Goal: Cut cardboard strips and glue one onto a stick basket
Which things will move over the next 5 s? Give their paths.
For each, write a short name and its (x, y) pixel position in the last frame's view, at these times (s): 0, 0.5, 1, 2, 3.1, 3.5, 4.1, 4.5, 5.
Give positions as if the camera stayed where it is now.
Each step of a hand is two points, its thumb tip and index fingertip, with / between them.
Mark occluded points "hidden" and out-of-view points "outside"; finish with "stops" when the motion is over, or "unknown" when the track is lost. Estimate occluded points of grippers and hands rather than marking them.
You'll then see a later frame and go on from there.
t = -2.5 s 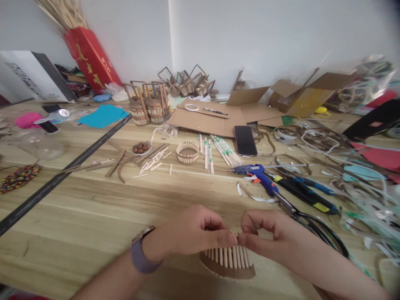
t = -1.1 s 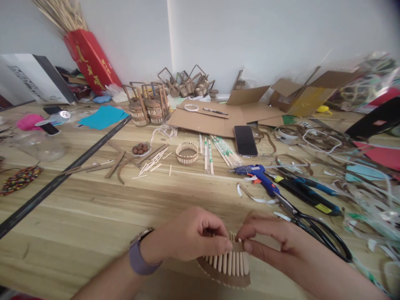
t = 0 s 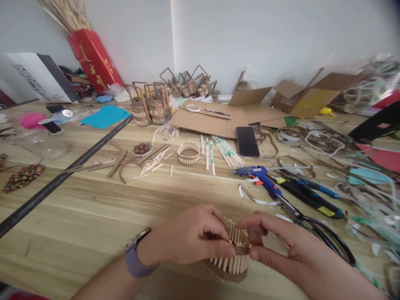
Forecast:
large stick basket: (227, 252) (230, 252) (229, 251) (232, 248) (230, 244) (232, 249) (231, 247) (230, 239) (234, 246)
thin cardboard strip: (241, 250) (243, 252) (240, 259) (242, 254) (241, 257) (243, 263) (242, 267) (245, 255) (244, 262)
left hand: (249, 256)/(226, 264) (251, 259)/(227, 266) (257, 275)/(234, 265) (245, 266)/(227, 265) (239, 266)/(234, 268) (239, 275)/(229, 274) (247, 275)/(241, 273) (236, 265)/(230, 265) (236, 269)/(228, 269)
right hand: (245, 247)/(236, 235) (246, 251)/(249, 261) (240, 254)/(249, 270) (249, 245)/(243, 249) (245, 257)/(234, 235) (248, 255)/(243, 254) (240, 256)/(243, 268) (257, 252)/(246, 240) (252, 250)/(251, 260)

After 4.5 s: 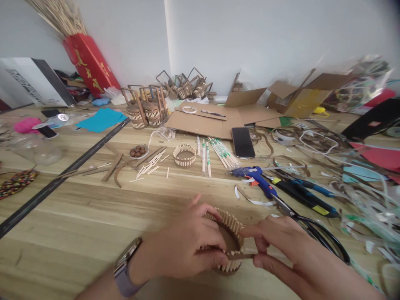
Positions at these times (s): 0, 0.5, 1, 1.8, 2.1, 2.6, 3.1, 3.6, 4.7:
large stick basket: (224, 242) (229, 248) (225, 242) (228, 247) (228, 248) (225, 238) (222, 234) (226, 242) (227, 238)
left hand: (230, 268)/(224, 268) (230, 272)/(222, 272) (241, 273)/(237, 274) (234, 277)/(226, 279) (233, 279)/(222, 280) (238, 268)/(234, 264) (230, 262)/(224, 265) (232, 276)/(222, 276) (231, 263)/(221, 270)
right hand: (251, 254)/(240, 242) (246, 252)/(245, 262) (241, 252)/(237, 260) (246, 249)/(236, 250) (244, 251)/(242, 258) (240, 252)/(238, 265) (255, 238)/(246, 236) (247, 237)/(238, 246) (246, 240)/(240, 243)

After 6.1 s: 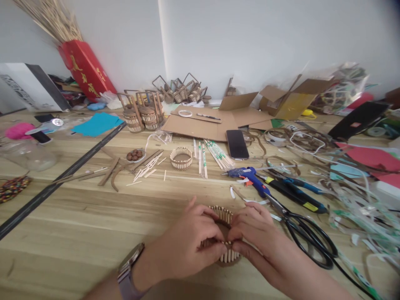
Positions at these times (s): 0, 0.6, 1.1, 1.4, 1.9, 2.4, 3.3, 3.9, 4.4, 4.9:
large stick basket: (223, 234) (208, 211) (203, 210) stops
left hand: (225, 247)/(220, 257) (219, 228)/(219, 232) (215, 219)/(215, 225) (215, 219)/(216, 225) (216, 219)/(216, 226) (215, 219)/(217, 226) (216, 220)/(216, 228) stops
right hand: (231, 239)/(232, 249) (231, 214)/(223, 212) (225, 216)/(219, 214) (223, 217)/(221, 216) (223, 216)/(221, 219) (225, 219)/(226, 227) (226, 221)/(226, 227) (223, 218)/(223, 226) (223, 216)/(223, 221) (239, 203)/(239, 213)

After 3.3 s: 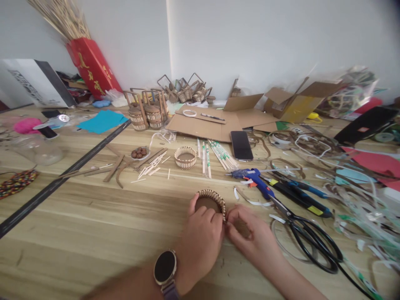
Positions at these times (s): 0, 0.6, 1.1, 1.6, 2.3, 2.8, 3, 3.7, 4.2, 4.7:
large stick basket: (209, 208) (209, 207) (209, 208) (209, 209) (213, 205) (203, 195) (203, 195) (199, 191) stops
left hand: (220, 220)/(220, 228) (221, 220)/(220, 228) (222, 219)/(220, 229) (221, 219)/(220, 229) (220, 218)/(220, 229) (213, 208)/(211, 214) (211, 207)/(211, 215) (204, 201)/(207, 210) (203, 200)/(205, 207) (202, 198)/(203, 205)
right hand: (230, 221)/(230, 227) (227, 218)/(227, 226) (227, 216)/(226, 221) (243, 204)/(243, 214) (243, 205)/(237, 207) (239, 206)/(234, 211) (238, 207)/(234, 213) (233, 211)/(231, 218) stops

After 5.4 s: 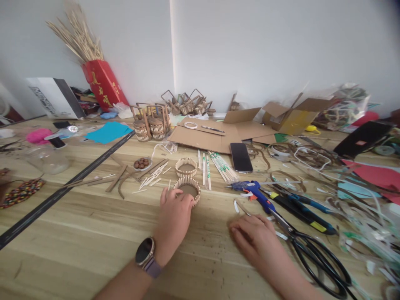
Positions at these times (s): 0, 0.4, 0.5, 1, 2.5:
large stick basket: (187, 193) (189, 193) (189, 193) (185, 191) (171, 197)
shallow stick basket: (186, 167) (186, 167) (186, 167) (187, 167) (173, 173)
left hand: (190, 199)/(193, 206) (185, 188)/(188, 187) (182, 185)/(186, 183) (182, 175)/(187, 178) (174, 136)/(173, 139)
right hand: (232, 228)/(231, 236) (233, 228)/(230, 236) (233, 227)/(230, 236) (233, 228)/(229, 238) (242, 163)/(253, 153)

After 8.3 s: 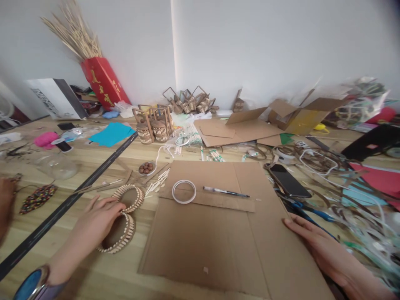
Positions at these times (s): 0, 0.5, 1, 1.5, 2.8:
white tape roll: (184, 192) (184, 192) (184, 192) (184, 192) (192, 178)
left hand: (114, 211)/(124, 210) (171, 266)/(181, 245) (182, 273)/(193, 255) (182, 247)/(190, 238) (188, 195)/(189, 189)
right hand: (277, 222)/(273, 210) (275, 274)/(264, 248) (214, 262)/(212, 273) unknown

